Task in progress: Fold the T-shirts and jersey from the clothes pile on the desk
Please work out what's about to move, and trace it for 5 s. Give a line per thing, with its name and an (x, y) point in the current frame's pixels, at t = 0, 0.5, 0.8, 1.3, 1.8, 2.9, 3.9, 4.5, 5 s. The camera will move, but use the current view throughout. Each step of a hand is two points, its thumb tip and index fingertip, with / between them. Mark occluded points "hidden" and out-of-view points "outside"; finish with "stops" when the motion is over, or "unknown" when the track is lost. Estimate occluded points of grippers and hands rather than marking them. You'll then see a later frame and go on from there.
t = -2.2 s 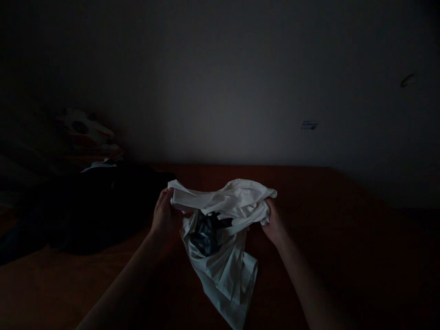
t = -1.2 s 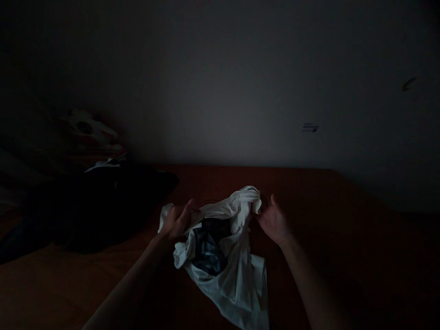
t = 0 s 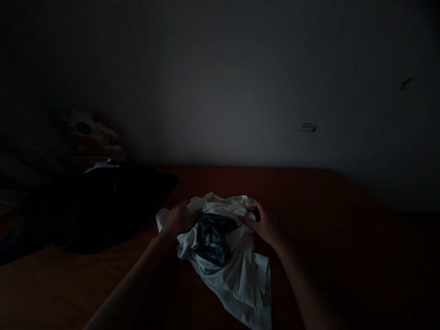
white T-shirt with dark print: (221, 246) (223, 251) (217, 245) (218, 241) (221, 221) (218, 207) (218, 201) (212, 198) (211, 197)
left hand: (200, 210)/(193, 209) (176, 244)/(176, 228) (164, 189)/(160, 192) (211, 229)/(209, 211) (184, 202)/(182, 198) (194, 212)/(199, 199) (187, 199)/(182, 196) (217, 231)/(220, 224) (211, 221)/(209, 204)

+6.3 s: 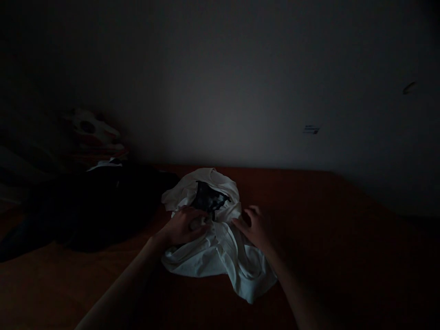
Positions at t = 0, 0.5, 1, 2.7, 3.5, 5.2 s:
white T-shirt with dark print: (219, 231) (221, 237) (231, 239) (232, 246) stops
left hand: (206, 228)/(209, 218) (208, 231)/(210, 234) (194, 207)/(191, 195) (186, 198)/(187, 209) (155, 192)/(145, 187) (177, 200)/(179, 194)
right hand: (235, 219)/(241, 214) (278, 203)/(277, 206) (278, 202)/(283, 203) (283, 203)/(285, 210) (278, 208)/(272, 205) (277, 211)/(275, 212)

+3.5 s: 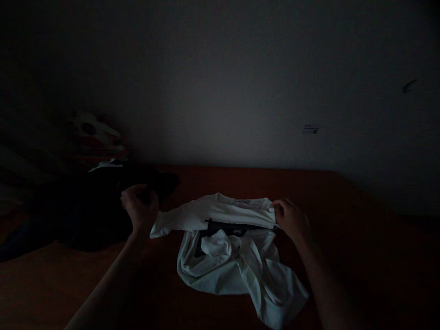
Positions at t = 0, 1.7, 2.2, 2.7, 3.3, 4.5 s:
white T-shirt with dark print: (230, 246) (230, 247) (229, 245) (230, 241) (229, 241) (227, 236)
left hand: (154, 193)/(145, 188) (176, 200)/(178, 194) (176, 196)/(174, 193) (170, 194)/(172, 188) (194, 214)/(192, 201) (207, 197)/(206, 187)
right hand: (277, 208)/(270, 205) (275, 210)/(274, 211) (279, 207)/(277, 206) (278, 209)/(272, 196) (264, 210)/(264, 211) (245, 196)/(251, 188)

